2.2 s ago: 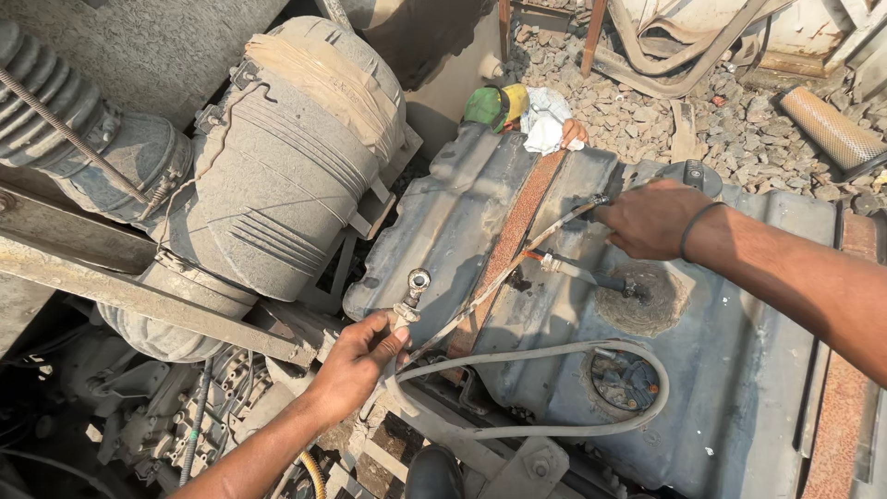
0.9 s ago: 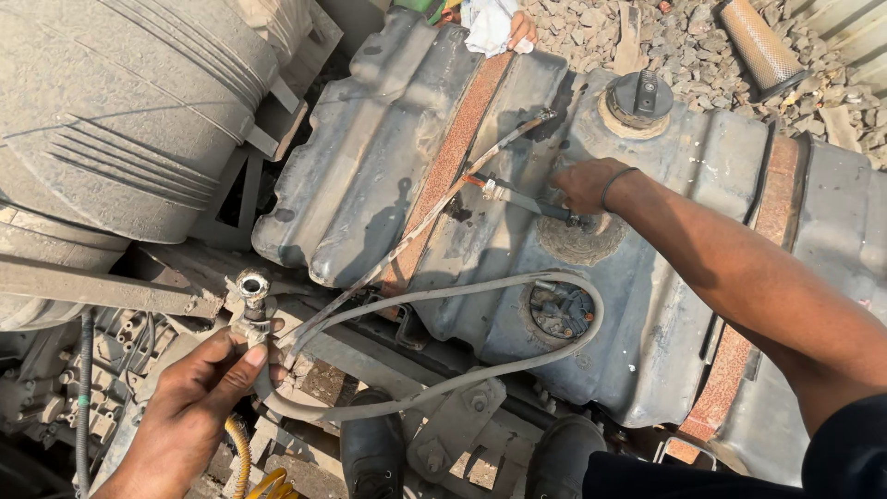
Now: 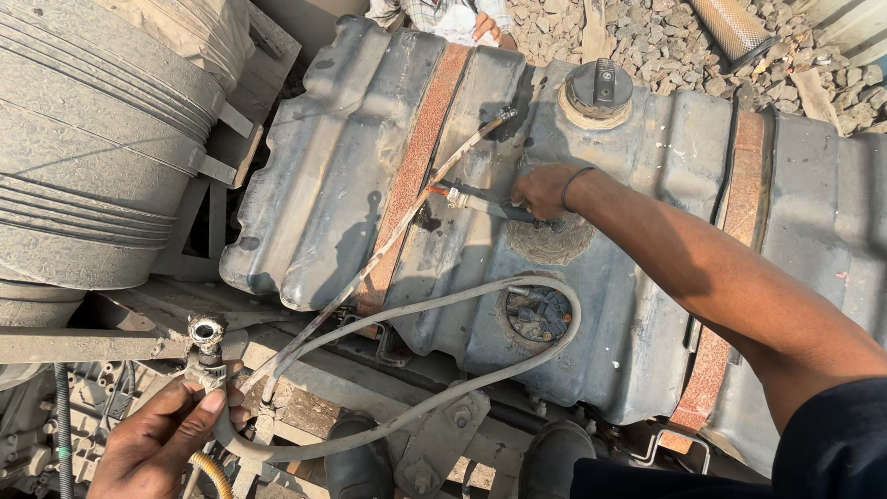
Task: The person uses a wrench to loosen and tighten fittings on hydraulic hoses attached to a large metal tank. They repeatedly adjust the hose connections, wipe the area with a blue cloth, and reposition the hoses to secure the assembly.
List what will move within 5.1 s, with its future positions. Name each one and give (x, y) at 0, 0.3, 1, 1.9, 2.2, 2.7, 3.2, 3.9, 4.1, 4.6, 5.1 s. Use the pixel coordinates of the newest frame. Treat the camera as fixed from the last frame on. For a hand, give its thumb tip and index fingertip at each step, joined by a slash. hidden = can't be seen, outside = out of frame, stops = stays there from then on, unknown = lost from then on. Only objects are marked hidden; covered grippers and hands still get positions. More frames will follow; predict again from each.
long grey rubber hose: (574, 322) (573, 325) (535, 316) (502, 351) (503, 351) (524, 348) (531, 343) (596, 391) (615, 390) (601, 380) (601, 385)
metal banjo hose fitting: (206, 337) (216, 340) (211, 343) (220, 470) (218, 458) (226, 439) (199, 369) (384, 292) (384, 294) (395, 305) (414, 311)
long silver ring wrench: hidden hidden (392, 104) (384, 79) (386, 81) (334, 132) (350, 183) (641, 305) (653, 319) (641, 318) (638, 318)
slim silver ring wrench: hidden hidden (397, 105) (380, 77) (380, 78) (328, 128) (336, 187) (651, 322) (667, 339) (654, 341) (652, 349)
left hand: (212, 399)/(230, 395) (223, 399)/(241, 395) (217, 413)/(232, 409) (254, 470)/(258, 450) (270, 455)/(274, 437) (258, 463)/(262, 441) (216, 441)/(236, 417) (351, 360)/(362, 347) (355, 363)/(366, 354) (363, 366)/(368, 347) (377, 373)/(386, 353)
right hand: (537, 208)/(517, 205) (537, 210)/(519, 210) (518, 197)/(514, 190) (403, 131)/(404, 101) (403, 127)/(407, 97) (378, 166)/(373, 160) (406, 213)/(392, 202) (629, 343)/(635, 333) (627, 349)/(632, 347) (626, 337)/(628, 344) (629, 335)/(645, 321)

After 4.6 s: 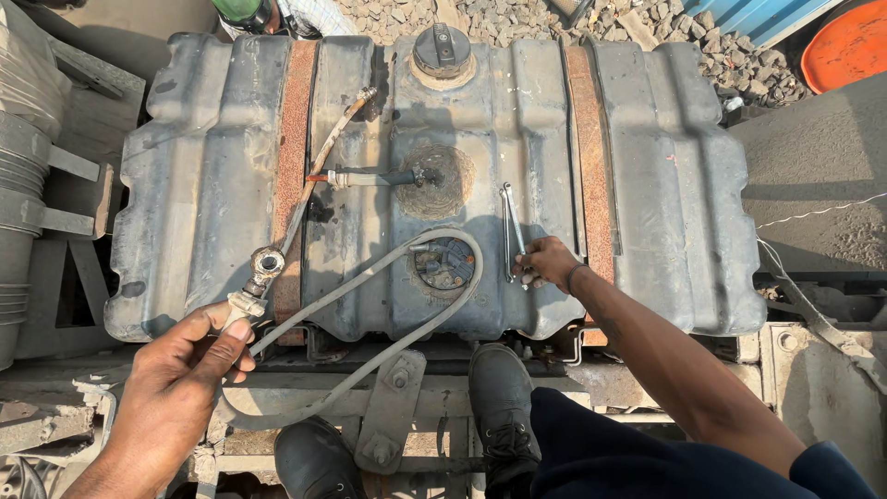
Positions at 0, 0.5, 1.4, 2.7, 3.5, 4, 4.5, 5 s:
long grey rubber hose: (475, 281) (467, 284) (440, 327) (400, 309) (441, 278) (450, 281) (440, 291) (425, 316)
metal banjo hose fitting: (266, 266) (284, 263) (307, 273) (310, 227) (276, 241) (281, 249) (281, 245) (267, 242)
long silver ring wrench: (517, 233) (514, 233) (517, 231) (315, 350) (498, 209) (499, 209) (485, 231) (488, 240)
left hand: (244, 328)/(252, 315) (256, 327)/(268, 312) (277, 333)/(287, 312) (273, 293)/(290, 256) (250, 295)/(262, 267) (254, 306)/(265, 279) (251, 305)/(266, 275) (241, 304)/(255, 273)
right hand: (518, 258)/(521, 263) (517, 254)/(529, 239) (513, 254)/(532, 247) (355, 331)/(338, 348) (504, 226)/(507, 212) (499, 228)/(513, 218) (490, 231)/(492, 234) (492, 231)/(496, 232)

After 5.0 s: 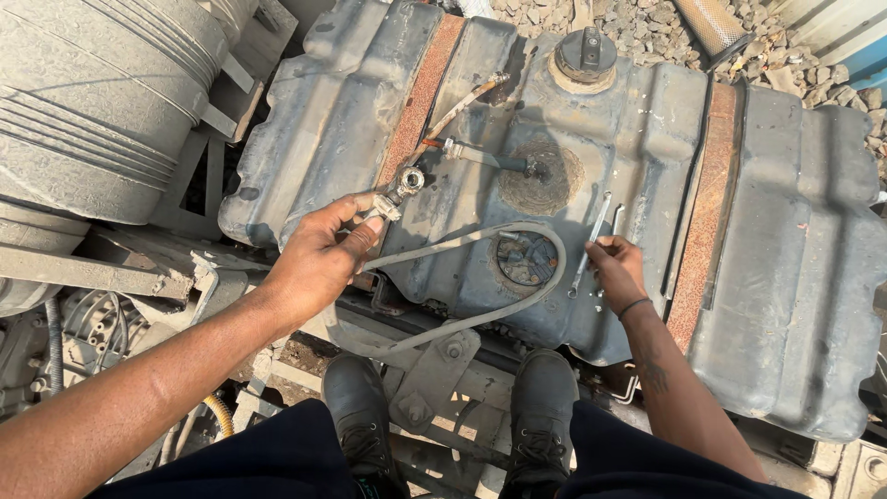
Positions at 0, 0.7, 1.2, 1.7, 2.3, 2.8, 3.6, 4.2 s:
long grey rubber hose: (559, 270) (539, 263) (539, 256) (562, 271) stops
metal banjo hose fitting: (409, 183) (378, 156) (398, 166) (390, 174) stops
long silver ring wrench: (590, 244) (599, 257) (599, 269) stops
left hand: (382, 225)/(394, 205) (341, 201)/(338, 173) (333, 152)/(355, 175) (576, 139)/(543, 168) (440, 217)/(413, 200) (557, 198)/(543, 148) (651, 271)/(632, 208) (404, 226)/(379, 215)
right hand: (586, 242)/(589, 245) (601, 270)/(613, 267) (607, 228)/(617, 228) (540, 232)/(557, 208) outside/(856, 163) (510, 268)/(501, 258) (522, 262)/(493, 240) (616, 264)/(621, 263)

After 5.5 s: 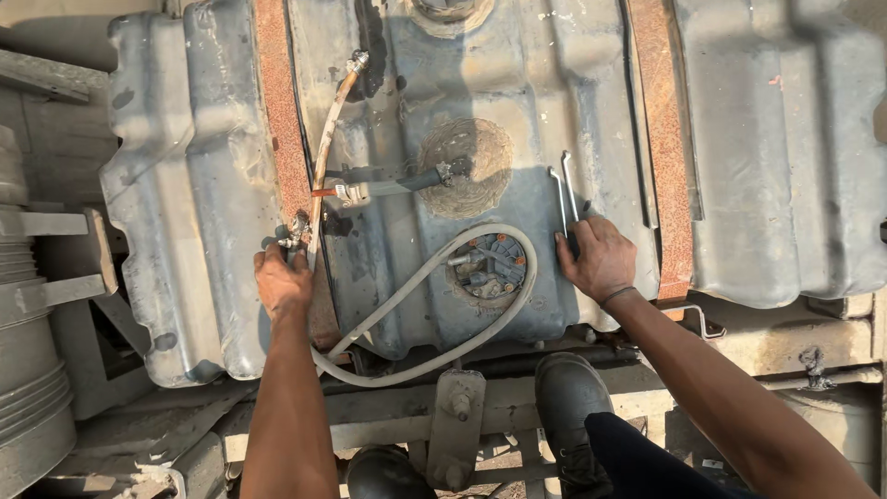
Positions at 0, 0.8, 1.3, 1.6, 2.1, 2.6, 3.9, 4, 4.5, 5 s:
long grey rubber hose: (528, 284) outside outside outside outside outside outside outside outside outside
metal banjo hose fitting: (299, 226) (214, 280) (238, 364) (255, 364) (301, 382) (376, 447) (328, 346) (344, 343) (369, 376) (316, 358)
long silver ring wrench: (571, 194) (532, 283) (372, 470) (349, 494) outside outside outside outside (429, 436) outside
left hand: (301, 254)/(279, 247) (224, 360)/(216, 309) (251, 456)/(266, 427) (265, 455)/(292, 443) (273, 469)/(324, 469) outside/(361, 460) (336, 404)/(300, 387) (353, 406)/(322, 384) (353, 431)/(330, 394) (320, 421)/(292, 396)
right hand: (561, 235)/(574, 235) (541, 278)/(536, 285) (427, 430)/(392, 396) (402, 458)/(368, 413) (394, 478)/(360, 479) (423, 455)/(415, 428) (421, 496)/outside outside (488, 370)/(506, 351) (456, 427)/(467, 390)

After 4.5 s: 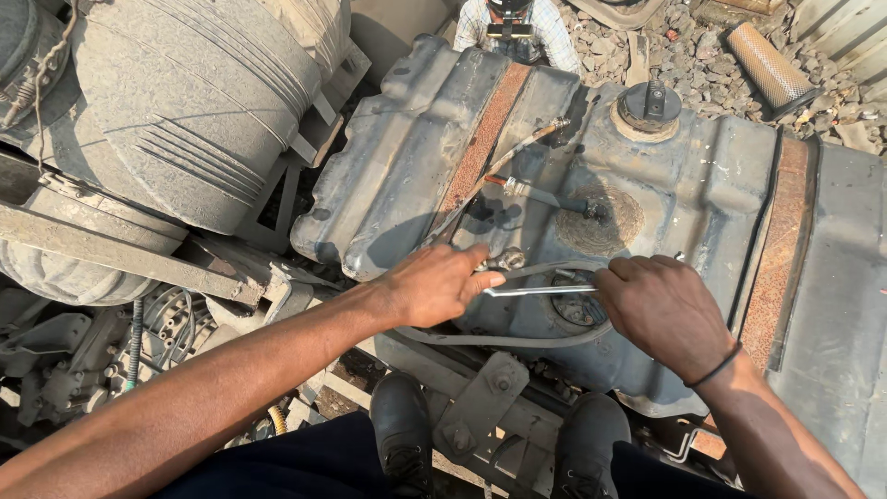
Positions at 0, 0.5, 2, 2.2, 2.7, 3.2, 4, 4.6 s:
long grey rubber hose: (599, 330) (585, 340) (620, 301) (619, 300) (560, 334) (567, 334) (568, 352) (566, 344)
metal banjo hose fitting: (510, 259) (493, 223) (521, 272) (525, 272) (540, 290) (559, 285) (551, 294) (561, 292)
long silver ring wrench: (554, 290) (544, 285) (671, 275) (655, 283) (643, 272) stops
left hand: (494, 275)/(475, 261) (482, 253)/(460, 241) (492, 297)/(477, 272) (502, 299)/(479, 279) (510, 312)/(490, 293) (491, 300)/(480, 287) (490, 302)/(484, 297) (488, 297)/(481, 287)
right hand: (594, 297)/(613, 292) (573, 297)/(579, 294) (661, 289)/(672, 294) (651, 293)/(669, 291) (530, 307)/(524, 279) (569, 291)/(561, 278) (570, 293)/(560, 289) (580, 291)/(569, 288)

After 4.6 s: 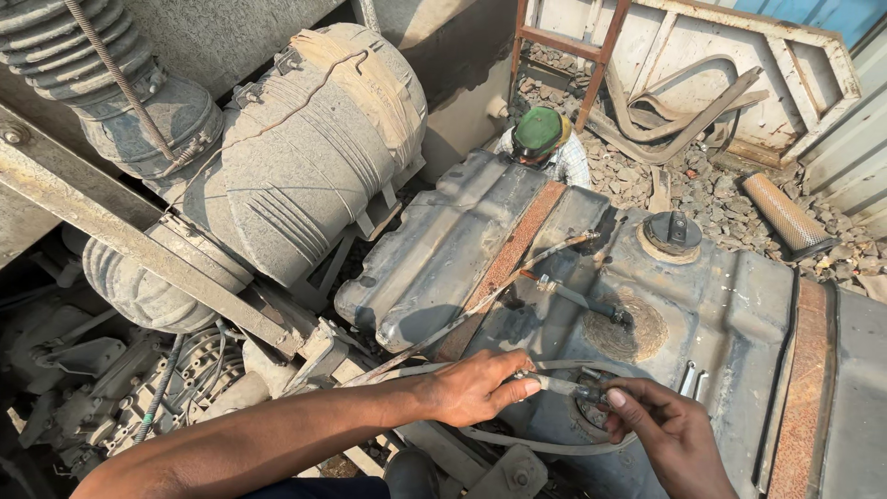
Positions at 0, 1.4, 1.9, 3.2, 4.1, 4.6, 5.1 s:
long grey rubber hose: (603, 448) (613, 377) (593, 367) (622, 374) (631, 375) (641, 377) (640, 374)
metal banjo hose fitting: (596, 396) (554, 437) (585, 413) (639, 454) (656, 460) (678, 489) (692, 496)
left hand: (532, 385)/(522, 376) (525, 423)/(525, 404) (546, 413)/(526, 400) (570, 437)/(544, 407) (570, 443)/(535, 421) stops
right hand: (616, 398)/(603, 394) (540, 449)/(573, 468) (580, 427)/(591, 421) (617, 490)/outside (671, 451)/(693, 445) outside/(695, 491) outside

